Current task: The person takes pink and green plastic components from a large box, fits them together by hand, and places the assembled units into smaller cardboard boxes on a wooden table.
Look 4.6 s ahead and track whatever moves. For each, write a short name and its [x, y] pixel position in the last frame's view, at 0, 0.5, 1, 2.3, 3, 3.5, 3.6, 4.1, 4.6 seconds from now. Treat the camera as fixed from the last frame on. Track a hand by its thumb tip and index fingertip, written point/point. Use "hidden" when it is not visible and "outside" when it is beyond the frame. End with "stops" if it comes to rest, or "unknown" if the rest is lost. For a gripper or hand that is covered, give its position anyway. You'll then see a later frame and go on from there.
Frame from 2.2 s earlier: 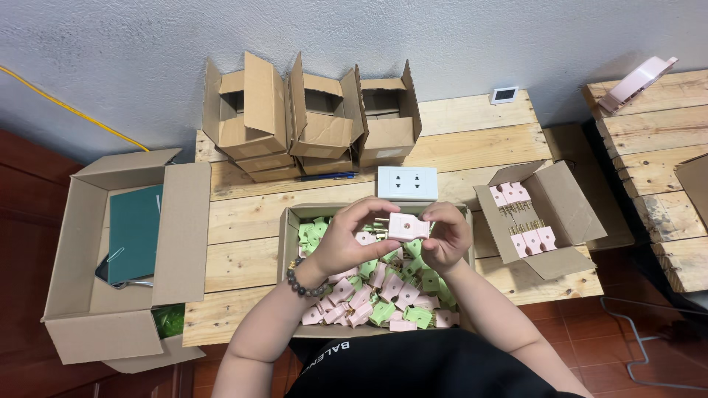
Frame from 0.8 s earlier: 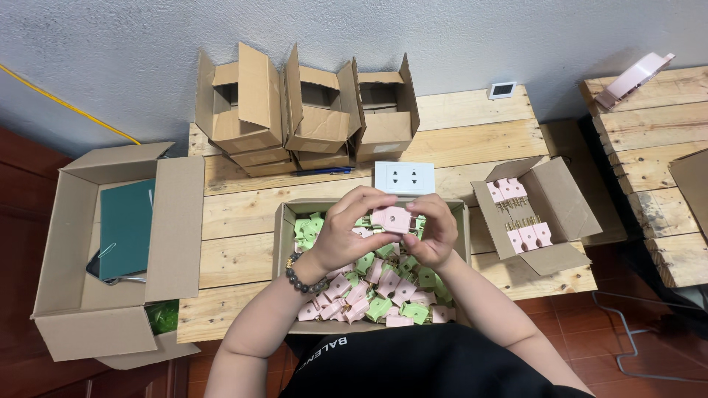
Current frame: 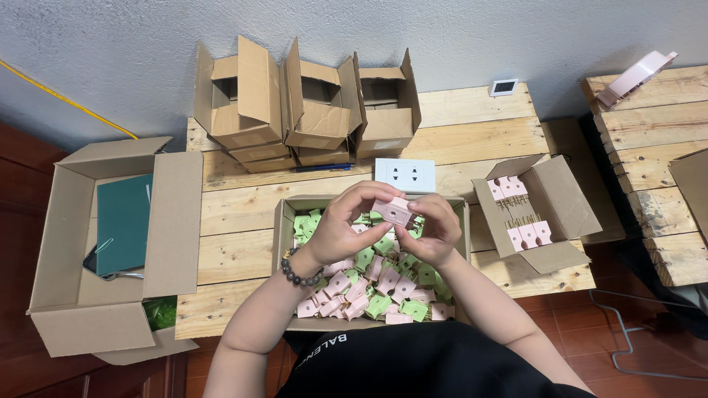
left hand: [394, 224]/[394, 199] [397, 228]/[390, 197] [395, 221]/[387, 199] [398, 223]/[397, 200] [390, 218]/[390, 208] [388, 208]/[391, 202] [385, 208]/[390, 206] [390, 212]/[385, 173] [395, 214]/[400, 196]
right hand: [393, 227]/[411, 204] [400, 231]/[409, 200] [397, 223]/[398, 204] [405, 216]/[397, 178] [407, 219]/[409, 226] [408, 204]/[399, 202] [404, 207]/[397, 199] [409, 207]/[406, 189] [402, 228]/[408, 210]

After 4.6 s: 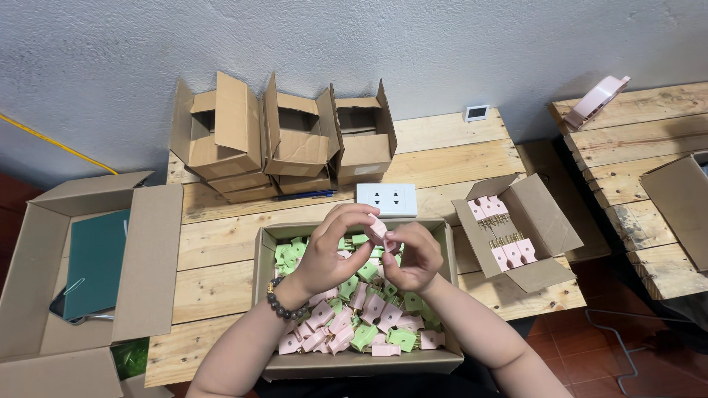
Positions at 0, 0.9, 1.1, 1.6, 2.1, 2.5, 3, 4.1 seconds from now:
pink plastic plug: [377, 230] [367, 232] [370, 231] [368, 195] hidden hidden hidden hidden
left hand: [373, 238]/[376, 220] [378, 241]/[374, 218] [377, 238]/[380, 215] [370, 209]/[365, 183] [395, 192]/[389, 183] [398, 188]/[397, 186] [398, 192]/[393, 180] [374, 186]/[381, 179]
right hand: [382, 253]/[388, 234] [392, 249]/[377, 221] [375, 237]/[373, 227] [407, 175]/[393, 178] [406, 202]/[403, 177] [402, 207]/[405, 185] [403, 204]/[404, 184] [405, 206]/[405, 179]

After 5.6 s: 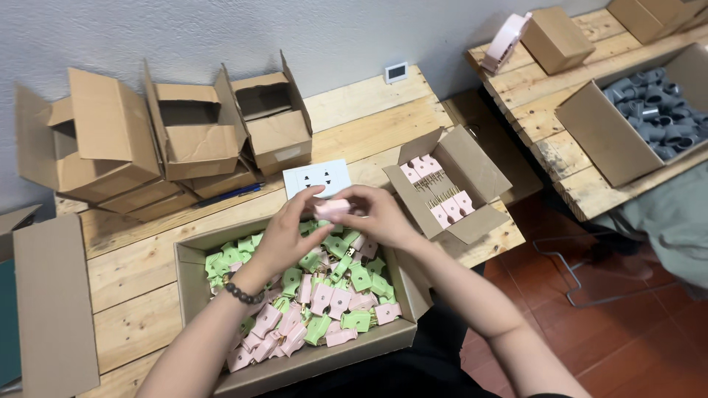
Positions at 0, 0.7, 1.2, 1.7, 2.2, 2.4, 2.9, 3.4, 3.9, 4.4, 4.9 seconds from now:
pink plastic plug: [332, 208] [433, 156] [430, 156] [432, 162] stops
pink plastic plug: hidden hidden hidden hidden hidden hidden hidden [281, 238] [297, 238] [298, 235] [305, 216]
left hand: [329, 229]/[324, 187] [295, 199]/[290, 170] [295, 198]/[291, 170] [280, 186]/[275, 162] [281, 198]/[279, 173] [283, 201]/[282, 174] [294, 189]/[290, 165] [297, 275]/[249, 211] [296, 269]/[274, 228] [286, 252]/[277, 211] [301, 247]/[288, 214]
right hand: [329, 221]/[330, 200] [444, 164]/[440, 152] [442, 179]/[434, 160] [387, 189]/[373, 174] [293, 248]/[296, 249] [290, 245]/[293, 249] [285, 257]/[285, 244] [300, 247]/[287, 212] [306, 257]/[309, 216] [304, 253]/[314, 218] [315, 228]/[318, 198]

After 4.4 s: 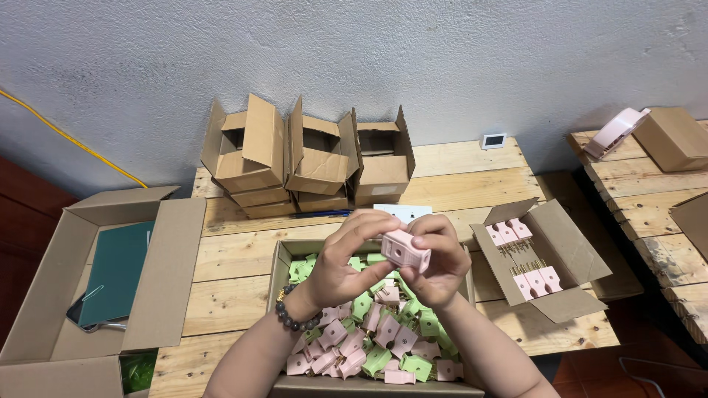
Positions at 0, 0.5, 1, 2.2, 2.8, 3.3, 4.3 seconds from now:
pink plastic plug: [405, 252] [411, 239] [391, 245] [384, 242] [384, 243] [394, 203] hidden
left hand: [397, 262]/[399, 225] [406, 263]/[399, 233] [401, 258]/[391, 228] [396, 253]/[375, 216] [398, 257]/[375, 232] [405, 214]/[391, 191] [410, 206]/[411, 212]
right hand: [402, 272]/[416, 243] [418, 252]/[420, 228] [408, 248]/[385, 211] [396, 240]/[374, 213] [395, 253]/[390, 232] [415, 199]/[416, 182] [418, 235]/[423, 221]

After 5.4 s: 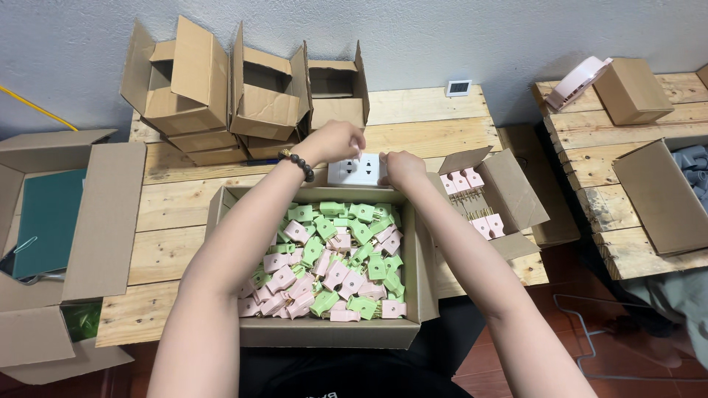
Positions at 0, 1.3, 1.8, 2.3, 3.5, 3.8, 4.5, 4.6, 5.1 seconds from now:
pink plastic plug: [355, 148] [340, 167] [342, 192] [464, 187] [468, 203] stops
left hand: [357, 151]/[363, 149] [344, 191]/[347, 167] [347, 208]/[352, 179] [329, 187]/[331, 159] [326, 185]/[333, 173] [326, 186]/[333, 176] stops
right hand: [382, 183]/[384, 159] [379, 184]/[386, 163] [346, 202]/[349, 186] [473, 198]/[474, 184] [485, 206]/[480, 202] [485, 213]/[475, 207] [490, 209]/[472, 205] [488, 208]/[474, 207] [479, 207]/[477, 203]

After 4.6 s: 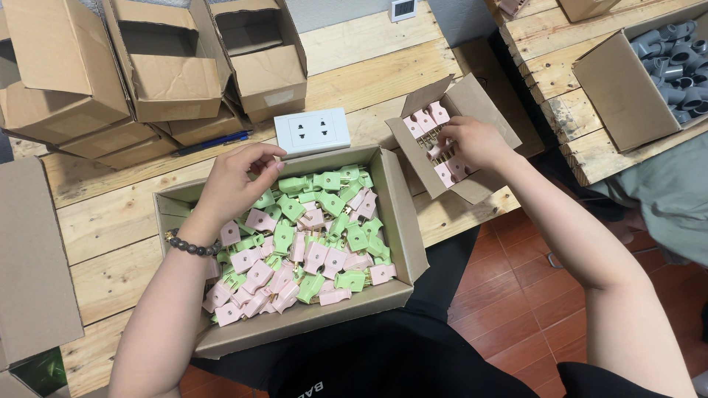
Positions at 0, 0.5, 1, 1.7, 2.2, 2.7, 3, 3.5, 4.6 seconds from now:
pink plastic plug: [437, 148] [436, 147] [437, 151] [463, 162] [463, 162] [463, 162] [463, 162] [463, 162] hidden
small cardboard box of pink plugs: [452, 139] [452, 139] [452, 139] [452, 139] [452, 145] [454, 175] [440, 207] [433, 203] [427, 201]
large cardboard box of pink and green plugs: [287, 250] [287, 250] [287, 250] [286, 254] [264, 266] stops
left hand: [278, 166]/[284, 155] [277, 166]/[283, 156] [277, 164]/[283, 155] [266, 182]/[285, 169] [235, 194]/[253, 176] [343, 204]/[346, 174] [391, 243]/[393, 208] [420, 279]/[428, 217] [415, 234]/[412, 198]
right hand: [459, 143]/[443, 145] [448, 145]/[446, 140] [446, 145]/[444, 141] [488, 214]/[563, 196] [440, 196]/[527, 168] [482, 215]/[533, 146] [474, 231]/[474, 199] [460, 226]/[464, 198] [459, 203]/[506, 162]

